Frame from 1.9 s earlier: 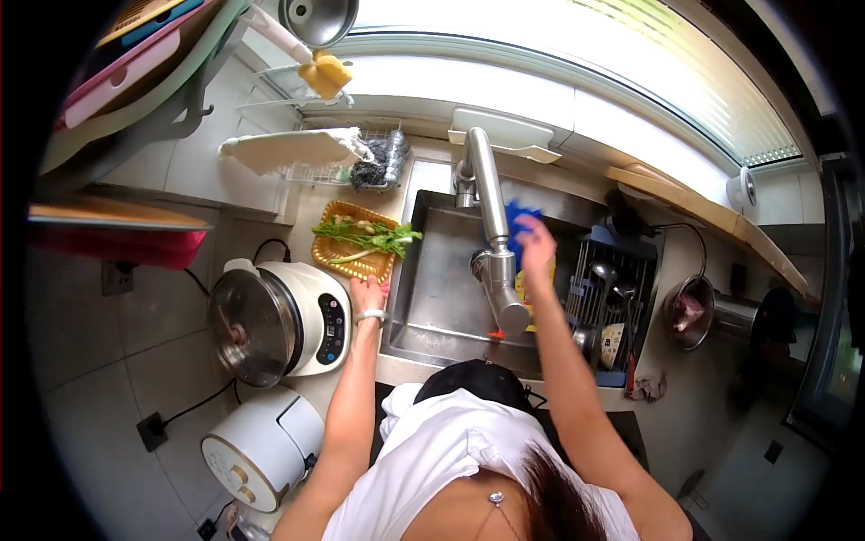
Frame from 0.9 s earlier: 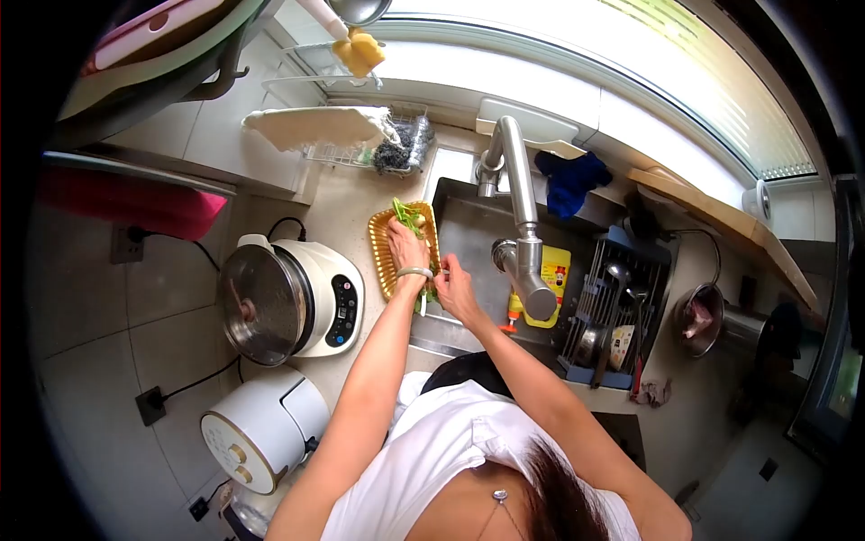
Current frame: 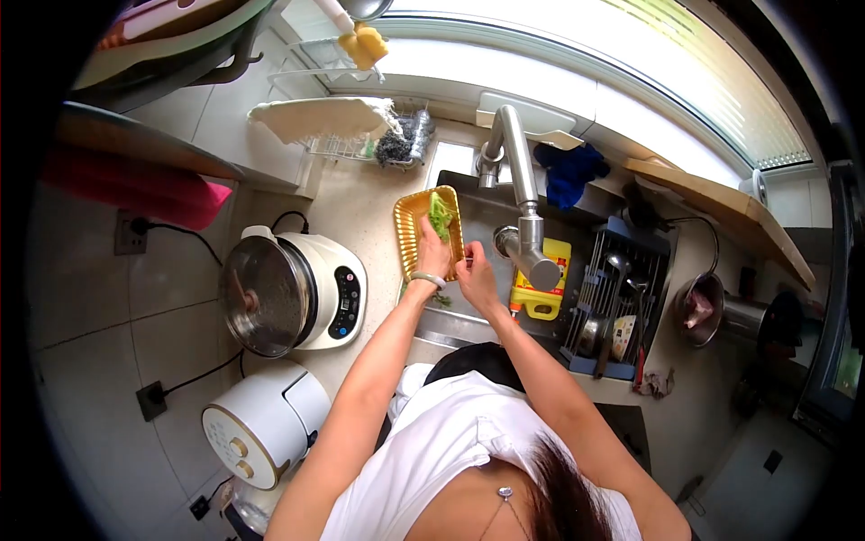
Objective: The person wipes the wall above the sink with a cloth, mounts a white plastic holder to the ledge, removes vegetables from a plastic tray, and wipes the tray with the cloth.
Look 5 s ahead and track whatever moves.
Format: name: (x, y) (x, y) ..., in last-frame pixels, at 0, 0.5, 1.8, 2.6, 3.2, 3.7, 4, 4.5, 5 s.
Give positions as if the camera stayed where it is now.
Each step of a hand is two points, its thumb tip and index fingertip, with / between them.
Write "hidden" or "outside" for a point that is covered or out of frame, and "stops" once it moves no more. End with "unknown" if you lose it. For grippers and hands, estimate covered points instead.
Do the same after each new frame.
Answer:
gold plastic tray: (427, 234) (474, 257) (469, 280) (465, 284) (473, 287) (469, 287) (466, 289) (473, 293) (472, 297)
bunch of green celery: (438, 243) (366, 236) (363, 243) stops
blue cloth: (570, 170) (570, 170) (535, 279) (599, 389) (590, 391) stops
yellow detergent bottle: (543, 279) (543, 279) (543, 279) (543, 279) (539, 275) (589, 261) (595, 181) stops
left hand: (446, 235)/(430, 216) (368, 208)/(344, 210) (463, 282)/(459, 264) (453, 280)/(448, 255) (455, 281)/(460, 281) (452, 279)/(461, 280) (448, 282)/(456, 283) (455, 287)/(463, 288) unknown
right hand: (460, 259)/(464, 252) (503, 286)/(505, 280) (532, 271)/(537, 253) (593, 381)/(594, 365) (535, 322)/(536, 312) (608, 280)/(613, 261) (624, 205)/(624, 183) (632, 182)/(630, 160) (593, 155)/(605, 132)

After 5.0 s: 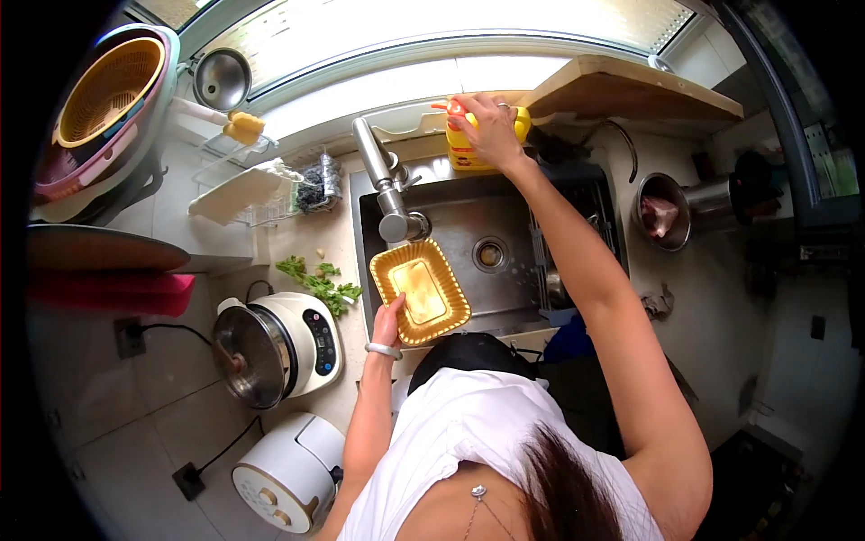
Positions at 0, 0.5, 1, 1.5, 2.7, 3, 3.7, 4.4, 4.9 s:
gold plastic tray: (418, 293) (415, 297) (435, 309) (433, 324) (419, 339) (419, 349) (406, 349) (409, 333) (423, 337)
blue cloth: (570, 341) (570, 341) (560, 354) (406, 326) (421, 340) (406, 330) (389, 338) (406, 323) (439, 310)
right hand: (451, 119)/(454, 95) (509, 180)/(501, 162) (557, 365)/(550, 341) (404, 333)/(399, 311) (426, 369)/(414, 354) (390, 335)/(386, 319) (394, 324)/(396, 301) (410, 292)/(416, 278) (458, 291)/(457, 272)

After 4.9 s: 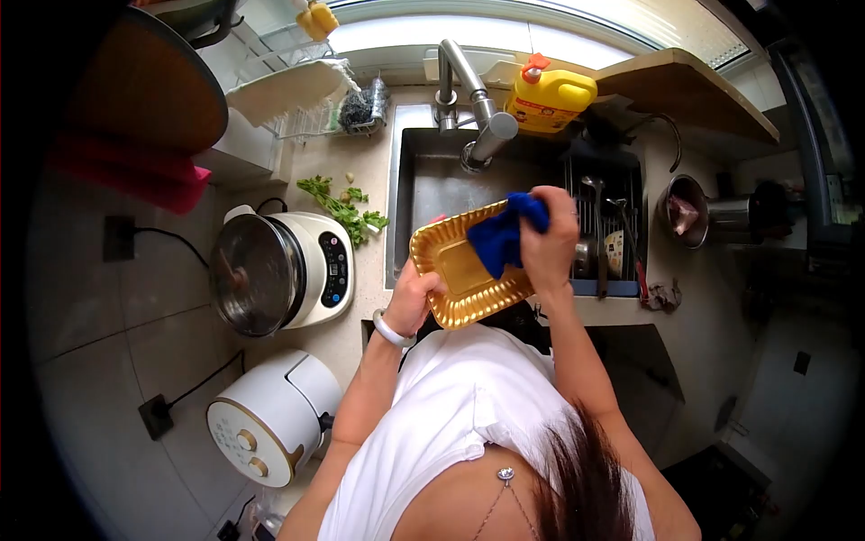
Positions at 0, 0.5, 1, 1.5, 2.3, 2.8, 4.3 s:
gold plastic tray: (476, 262) (480, 255) (494, 268) (504, 288) (520, 288) (514, 289) (506, 278)
blue cloth: (506, 233) (484, 229) (493, 247) (507, 257) (516, 266) (508, 252) (504, 251)
left hand: (442, 284)/(444, 223) (447, 298)/(446, 229) (454, 312)/(468, 257) (452, 310)/(471, 257) (463, 300)/(490, 254) (461, 297)/(485, 258) (457, 297)/(475, 243)
right hand: (522, 220)/(528, 199) (461, 241)/(463, 224) (454, 277)/(449, 263) (470, 272)/(458, 258) (494, 265)/(480, 248) (468, 238)/(468, 225) (481, 262)/(473, 239)

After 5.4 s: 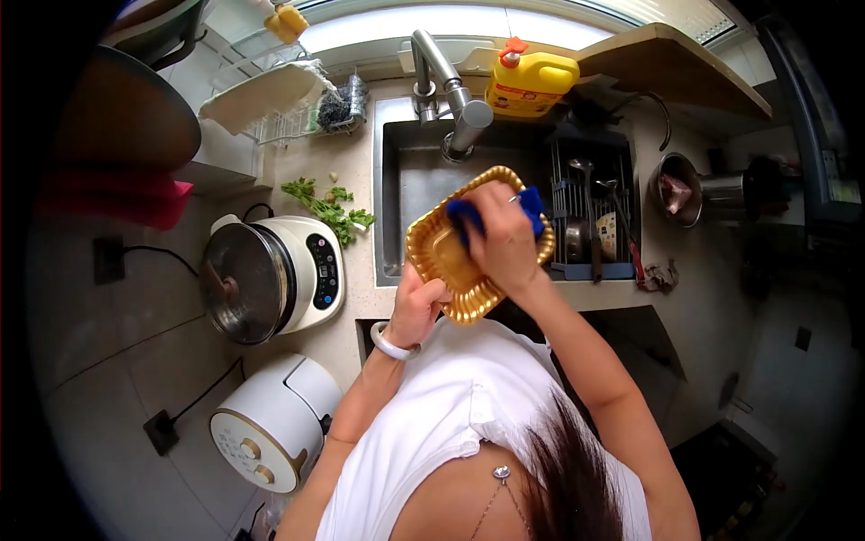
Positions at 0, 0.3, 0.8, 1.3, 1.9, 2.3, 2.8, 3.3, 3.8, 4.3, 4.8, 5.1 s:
gold plastic tray: (476, 245) (470, 242) (458, 244) (449, 245) (439, 228) (483, 290) (469, 274) (472, 277) (466, 271) (457, 260) stops
blue cloth: (492, 214) (487, 217) (471, 225) (499, 235) (526, 226) (505, 206) (565, 248) (453, 276) (478, 285) (474, 261) (470, 246) (482, 239)
left hand: (444, 291)/(447, 241) (445, 290)/(448, 244) (429, 294)/(435, 240) (424, 283)/(424, 244) (419, 281)/(410, 241) (435, 255)/(441, 223) (413, 230)/(449, 214) (408, 243)/(448, 242) (395, 237)/(433, 213) (391, 237)/(426, 213) (382, 240)/(424, 220) (378, 242)/(424, 223)
right hand: (472, 212)/(473, 198) (450, 237)/(454, 222) (446, 271)/(431, 258) (465, 278)/(451, 264) (530, 204)/(525, 193) (514, 205)/(512, 194) (588, 298)/(585, 247) (452, 289)/(443, 259) (479, 304)/(475, 293) (456, 301)/(440, 279) (443, 281)/(421, 264) (456, 269)/(437, 243)

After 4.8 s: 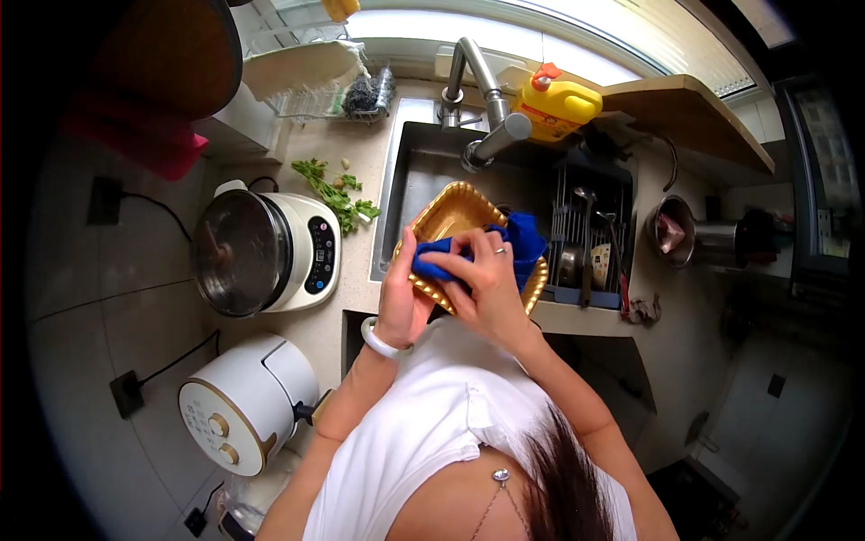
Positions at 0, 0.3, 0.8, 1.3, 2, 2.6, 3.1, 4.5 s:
gold plastic tray: (470, 257) (467, 262) (469, 258) (468, 256) (471, 261) (481, 260) (483, 256) (492, 265)
blue cloth: (484, 250) (496, 245) (491, 253) (491, 250) (487, 264) (497, 266) (505, 257) (505, 273)
left hand: (400, 230)/(442, 218) (396, 231)/(442, 221) (397, 231)/(442, 222) (394, 234)/(442, 223) (387, 236)/(443, 226) (394, 243)/(435, 208) (384, 238)/(427, 199) (393, 243)/(431, 198)
right hand: (452, 279)/(435, 259) (465, 271)/(453, 242) (460, 287)/(444, 258) (461, 283)/(441, 254) (447, 304)/(418, 279) (445, 304)/(426, 281) (448, 287)/(447, 262) (461, 282)/(458, 271)

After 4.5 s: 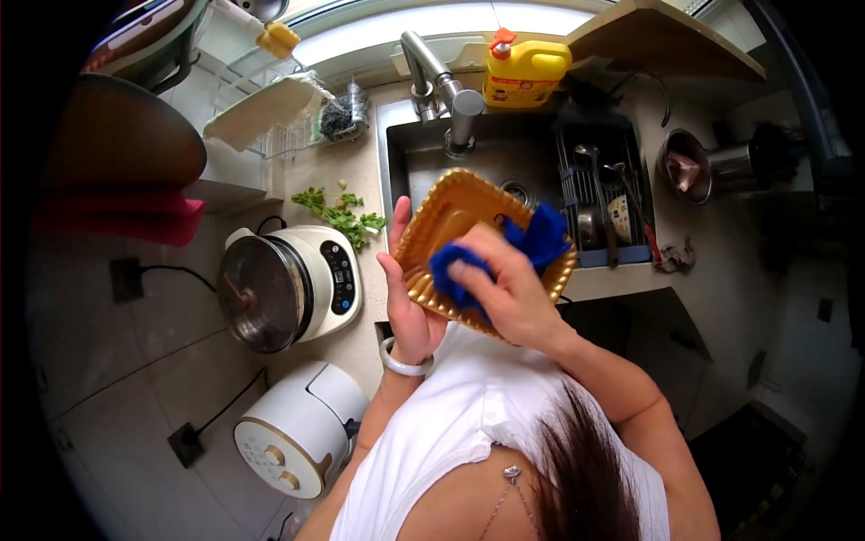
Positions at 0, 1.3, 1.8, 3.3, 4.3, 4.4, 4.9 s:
gold plastic tray: (481, 252) (483, 253) (473, 246) (411, 217) (443, 245) (447, 261) (483, 297)
blue cloth: (497, 256) (499, 251) (495, 234) (574, 224) (466, 207) (455, 235) (538, 305)
left hand: (374, 255)/(405, 201) (402, 243)/(445, 226) (412, 235)/(442, 219) (322, 223)/(343, 183) (365, 219)/(399, 195) (387, 216)/(422, 199) (446, 252)/(461, 249)
right hand: (454, 276)/(449, 266) (456, 283)/(448, 269) (456, 246)/(446, 228) (581, 216)/(564, 192) (474, 214)/(480, 157) (447, 225)/(435, 155) (483, 231)/(487, 214)

